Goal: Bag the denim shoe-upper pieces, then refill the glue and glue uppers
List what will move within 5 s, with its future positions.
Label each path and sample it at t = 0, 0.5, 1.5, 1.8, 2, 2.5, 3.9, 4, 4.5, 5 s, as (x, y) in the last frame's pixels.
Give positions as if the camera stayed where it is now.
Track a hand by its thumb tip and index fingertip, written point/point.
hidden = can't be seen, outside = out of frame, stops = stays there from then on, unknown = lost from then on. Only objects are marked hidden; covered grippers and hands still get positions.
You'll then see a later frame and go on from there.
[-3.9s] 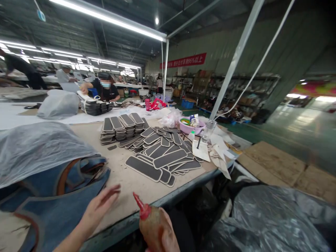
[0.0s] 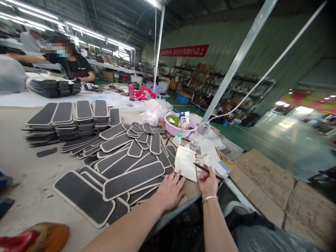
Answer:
black pen: (208, 172) (206, 173) (198, 171) (198, 171) (199, 171) (198, 171) (206, 174) (207, 175) (211, 178) (201, 180)
right hand: (211, 164)/(203, 166) (197, 165)/(194, 168) (191, 166)/(191, 169) (191, 166)/(191, 170) (192, 166)/(192, 170) (191, 166)/(192, 170) (204, 167)/(201, 168) (205, 167)/(202, 168) (204, 169)/(202, 171) (195, 172)/(194, 177)

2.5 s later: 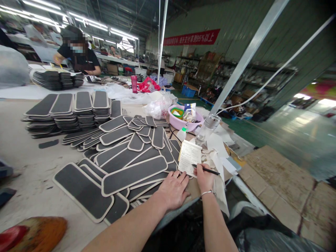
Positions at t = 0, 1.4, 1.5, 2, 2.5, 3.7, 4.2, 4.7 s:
black pen: (206, 169) (214, 173) (216, 174) (221, 179) (210, 180) (213, 184) (212, 183) (210, 185)
right hand: (197, 163)/(197, 167) (212, 165)/(208, 165) (213, 165)/(209, 165) (211, 167)/(209, 169) (201, 169)/(199, 175) (204, 172)/(202, 178) (204, 172)/(201, 179) unknown

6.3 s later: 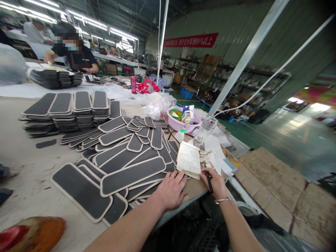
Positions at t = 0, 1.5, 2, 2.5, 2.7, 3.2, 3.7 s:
amber glue bottle with red nozzle: (33, 235) (33, 235) (33, 235) (33, 235) (33, 235) (45, 235) (45, 223)
black pen: (209, 183) (198, 171) hidden hidden hidden hidden hidden
blue denim shoe-upper piece: (5, 195) (5, 195) (5, 195) (5, 195) (5, 195) outside outside
left hand: (188, 194)/(187, 178) (187, 192)/(183, 184) (182, 192)/(180, 190) outside outside unknown
right hand: (201, 173)/(202, 172) (195, 165)/(193, 158) (167, 154)/(168, 145) (105, 212)/(113, 191) (89, 248)/(104, 218) outside/(52, 213) outside/(39, 222)

